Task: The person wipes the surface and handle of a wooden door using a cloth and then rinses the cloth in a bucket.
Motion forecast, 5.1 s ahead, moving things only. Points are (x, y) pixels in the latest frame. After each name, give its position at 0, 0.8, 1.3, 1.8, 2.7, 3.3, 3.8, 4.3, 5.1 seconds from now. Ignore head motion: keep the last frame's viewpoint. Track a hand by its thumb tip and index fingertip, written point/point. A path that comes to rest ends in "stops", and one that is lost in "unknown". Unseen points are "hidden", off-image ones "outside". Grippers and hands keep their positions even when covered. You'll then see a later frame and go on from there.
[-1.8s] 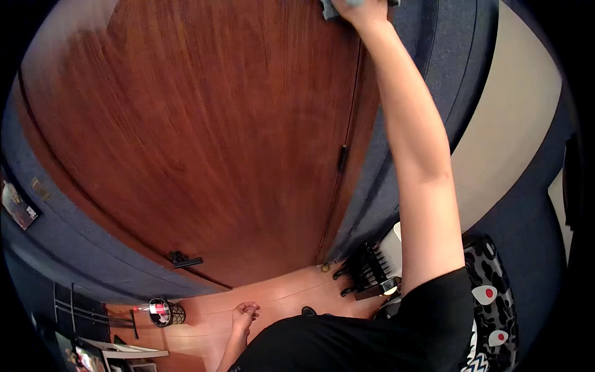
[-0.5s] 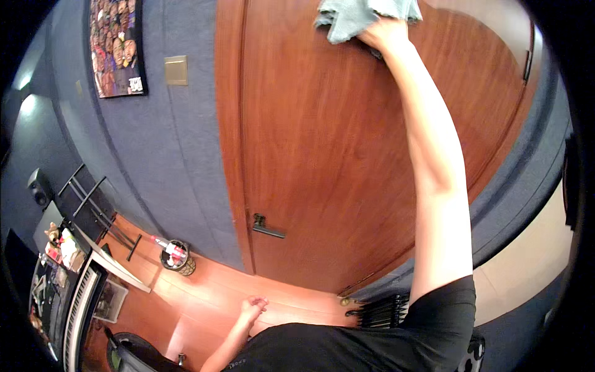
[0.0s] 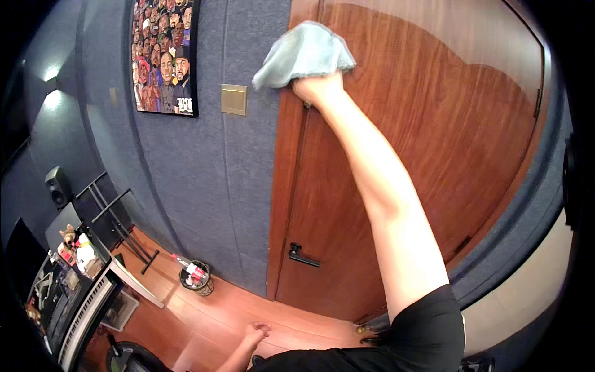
light blue cloth: (305, 54) (352, 27) (525, 125) (453, 37) (369, 266) (294, 206) (277, 231) (275, 262) (272, 285)
right hand: (292, 60)/(291, 44) (343, 34)/(345, 20) (519, 114)/(527, 109) (421, 36)/(433, 23) (364, 271)/(364, 265) (296, 214)/(291, 203) (281, 235)/(276, 227) (277, 267)/(270, 266) (280, 289)/(278, 287)

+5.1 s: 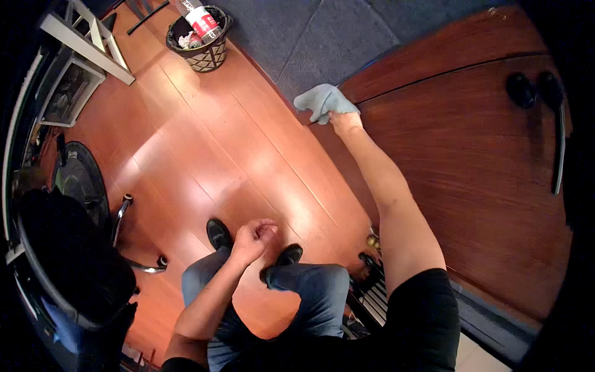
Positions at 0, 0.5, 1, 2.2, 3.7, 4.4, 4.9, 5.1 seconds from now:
light blue cloth: (325, 101) (447, 64) (392, 93) (502, 111) (468, 215) (452, 258) (510, 228) (456, 189)
left hand: (270, 228)/(270, 222) (296, 176)/(296, 165) (300, 165)/(298, 156) (298, 156)/(298, 151) (303, 157)/(302, 153) (299, 168)/(299, 166) (305, 173)/(303, 167) (319, 176)/(320, 169)
right hand: (333, 117)/(331, 110) (425, 89)/(432, 83) (383, 89)/(382, 72) (474, 90)/(502, 88) (461, 196)/(469, 197) (452, 225)/(459, 231) (489, 206)/(508, 212) (436, 174)/(446, 168)

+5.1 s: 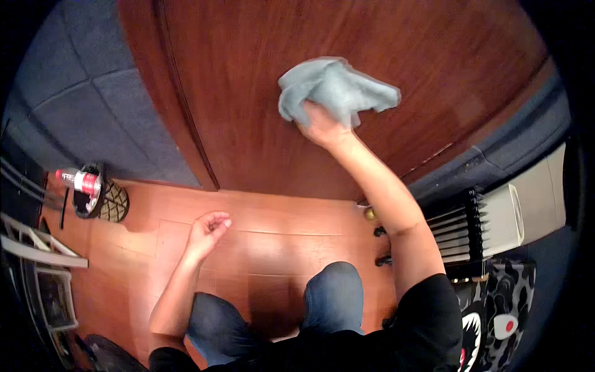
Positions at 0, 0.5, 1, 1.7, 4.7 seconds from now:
light blue cloth: (333, 87) (351, 166) (218, 118) (361, 175) hidden
left hand: (231, 220)/(230, 215) (225, 246)/(225, 245) (229, 259)/(227, 257) (229, 247)/(228, 243) (222, 246)/(222, 245)
right hand: (300, 104)/(301, 88) (380, 166)/(377, 161) (231, 124)/(231, 114) (359, 186)/(362, 185) unknown

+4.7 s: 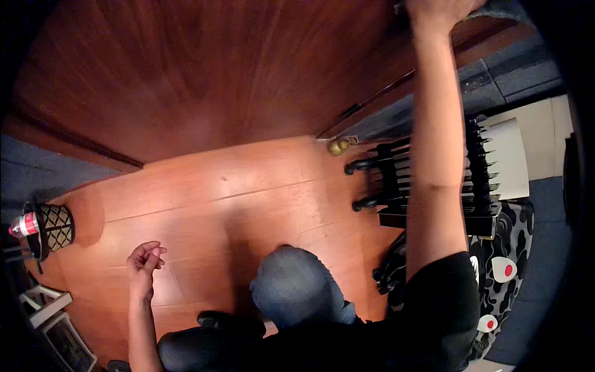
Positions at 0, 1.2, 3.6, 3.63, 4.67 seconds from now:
light blue cloth: hidden (337, 93) (343, 117) (341, 112) hidden
left hand: (156, 246)/(158, 242) (156, 240)/(160, 239) (171, 232)/(174, 230) (173, 232)/(175, 230) outside/(166, 371)

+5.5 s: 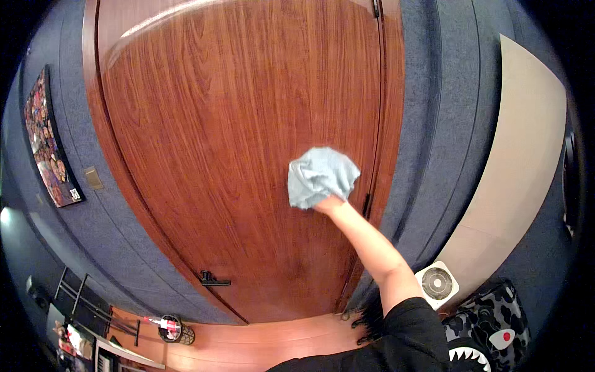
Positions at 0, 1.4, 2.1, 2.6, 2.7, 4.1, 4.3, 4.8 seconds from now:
light blue cloth: (321, 177) (184, 44) (158, 211) (237, 260) (236, 293) hidden hidden hidden
right hand: (297, 186)/(301, 170) (174, 51)/(178, 31) (170, 223)/(170, 217) (233, 271)/(231, 266) (229, 284)/(229, 286) unknown

